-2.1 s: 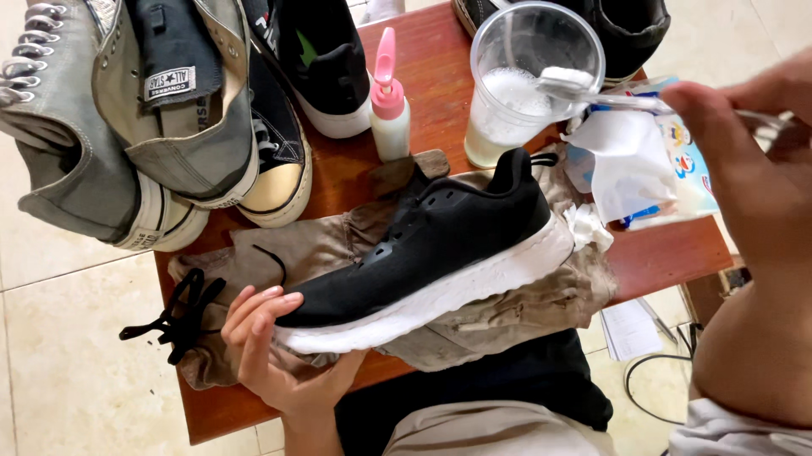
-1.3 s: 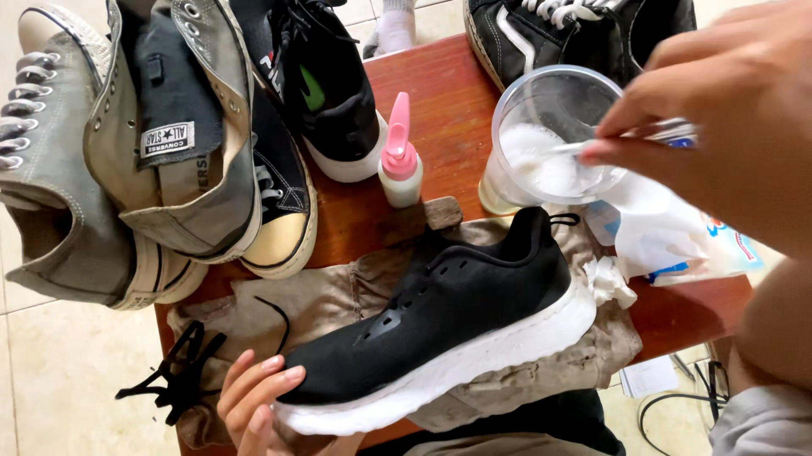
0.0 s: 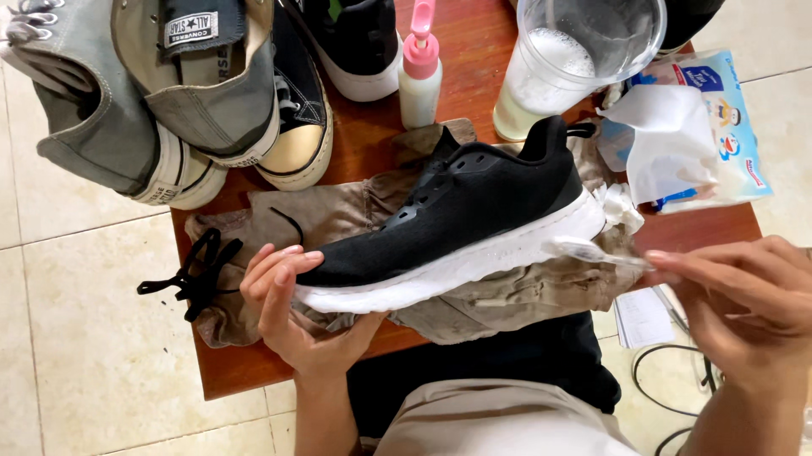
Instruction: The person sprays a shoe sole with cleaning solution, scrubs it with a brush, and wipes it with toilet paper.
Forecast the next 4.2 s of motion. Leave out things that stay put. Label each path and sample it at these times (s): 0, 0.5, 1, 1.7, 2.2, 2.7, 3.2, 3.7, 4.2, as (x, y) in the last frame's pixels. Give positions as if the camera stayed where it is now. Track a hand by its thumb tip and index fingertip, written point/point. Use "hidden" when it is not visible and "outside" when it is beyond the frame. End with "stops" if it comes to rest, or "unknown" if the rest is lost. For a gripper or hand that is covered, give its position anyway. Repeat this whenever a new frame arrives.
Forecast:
clear plastic toothbrush: (641, 263) (659, 240) (655, 241) (602, 242) (632, 229) (661, 211) (659, 207) (634, 218) (600, 228)
black sneaker with white sole, unlaced: (447, 225) (447, 225) (444, 228) (455, 230) (463, 229) (465, 229) (461, 229) stops
left hand: (388, 298)/(284, 271) (388, 300)/(287, 272) (387, 299)/(287, 273) (395, 294)/(292, 282) (400, 294)/(301, 273) (401, 297)/(304, 278) (400, 296)/(304, 275) (397, 291)/(303, 275) (399, 292)/(313, 265)
right hand: (657, 259)/(654, 250) (663, 229)/(663, 229) (652, 221)/(684, 241) (602, 221)/(635, 251) (638, 195)/(675, 246) (666, 170)/(705, 220) (666, 168)/(698, 213) (643, 166)/(680, 218) (616, 176)/(654, 224)

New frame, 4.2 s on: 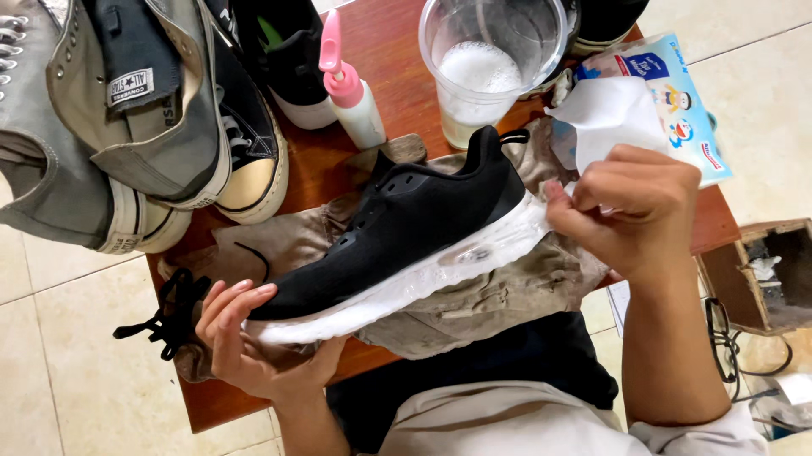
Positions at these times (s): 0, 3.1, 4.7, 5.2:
clear plastic toothbrush: (548, 229) (591, 223) hidden (621, 214)
left hand: (347, 316)/(258, 300) (337, 320)/(229, 307) (347, 313)/(240, 303) (340, 318)/(262, 299)
right hand: (557, 175)/(598, 220) (613, 184)/(643, 220) unknown

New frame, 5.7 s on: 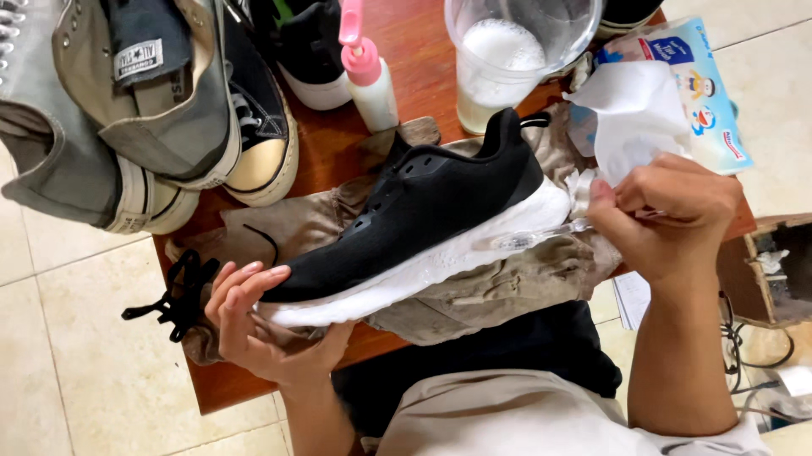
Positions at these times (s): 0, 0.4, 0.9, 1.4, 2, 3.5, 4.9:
clear plastic toothbrush: (584, 225) (593, 222) (628, 195) (638, 189) (648, 193) (576, 244) (614, 186)
black sneaker with white sole, unlaced: (421, 228) (421, 230) (421, 229) (420, 232) (418, 231) (400, 229) (412, 228)
left hand: (348, 305)/(239, 295) (352, 305)/(241, 296) (350, 303)/(241, 296) (351, 305)/(239, 298) (346, 308)/(240, 298) (349, 304)/(245, 288) (357, 295)/(276, 273)
right hand: (608, 176)/(649, 225) (620, 176)/(662, 224) (640, 160)/(669, 206) (647, 157)/(678, 200) (651, 160)/(680, 202) (535, 250)/(538, 220) (618, 170)/(598, 182)

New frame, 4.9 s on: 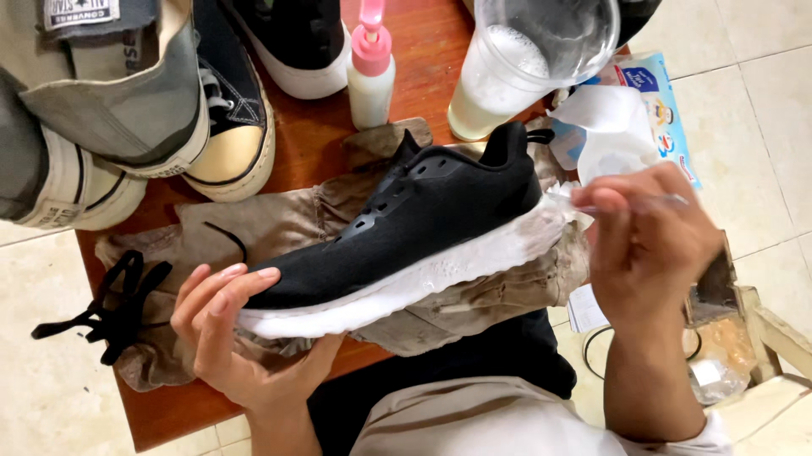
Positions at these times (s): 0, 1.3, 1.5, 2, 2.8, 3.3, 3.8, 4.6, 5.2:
clear plastic toothbrush: (612, 205) (646, 201) (640, 197) (689, 203) (617, 221) (626, 225) (663, 245) (621, 258) (600, 322)
left hand: (343, 311)/(251, 286) (343, 309)/(222, 296) (342, 310)/(220, 297) (341, 308)/(220, 296) (342, 305)/(218, 293) (343, 308)/(222, 288) (338, 312)/(222, 288) (336, 313)/(217, 293) (341, 311)/(215, 286)
right hand: (622, 191)/(592, 200) (671, 189)/(619, 199) (657, 181)/(610, 195) (727, 181)/(660, 196) (620, 222)/(601, 211) (628, 211)/(600, 209) (642, 222)/(608, 209) (619, 260)/(598, 237) (624, 410)/(584, 345)

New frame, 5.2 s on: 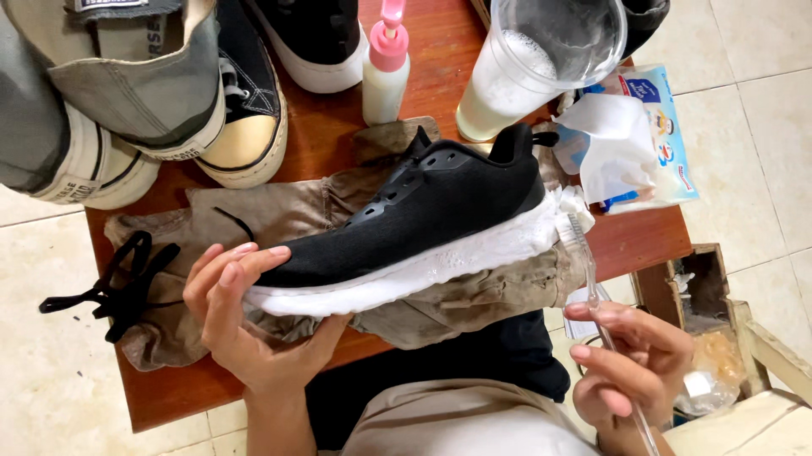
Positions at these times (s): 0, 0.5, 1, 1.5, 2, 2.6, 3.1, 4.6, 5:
clear plastic toothbrush: (599, 323) (625, 233) (621, 206) (607, 198) (584, 214) (606, 211) (570, 232) (510, 307) (505, 309)
right hand: (620, 408)/(582, 346) (704, 218)/(670, 218) (675, 162)/(661, 186) (661, 157)/(649, 179) (623, 170)/(635, 196) (626, 163)/(646, 194) (597, 189)/(620, 215) (528, 326)/(524, 304) (522, 343)/(509, 302)

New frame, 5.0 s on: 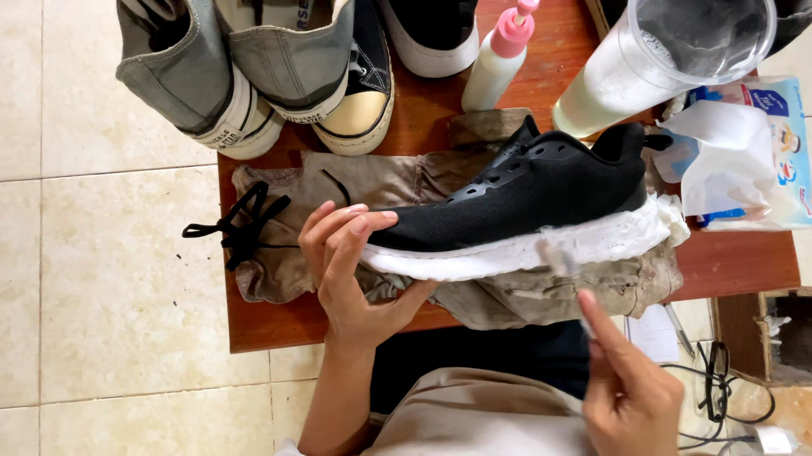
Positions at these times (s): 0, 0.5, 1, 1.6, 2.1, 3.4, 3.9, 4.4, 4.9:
clear plastic toothbrush: (584, 310) (587, 308) (578, 309) (566, 305) (555, 294) (419, 258) (411, 261) (399, 268) (424, 274)
black sneaker with white sole, unlaced: (518, 209) (507, 214) (509, 213) (509, 223) (502, 225) (460, 226) (463, 226) (453, 229) (445, 235)
left hand: (437, 269)/(365, 225) (430, 272)/(363, 228) (431, 266)/(366, 230) (436, 269)/(371, 229) (445, 271)/(373, 231) (429, 268)/(315, 204) (430, 269)/(313, 197) (431, 267)/(300, 195) (435, 272)/(294, 195)
right hand: (596, 348)/(591, 303) (609, 329)/(587, 295) (598, 328)/(573, 301) (597, 319)/(556, 295) (598, 303)/(550, 285) (491, 274)/(409, 243) (504, 266)/(407, 238) (492, 269)/(395, 249) (512, 291)/(449, 267)

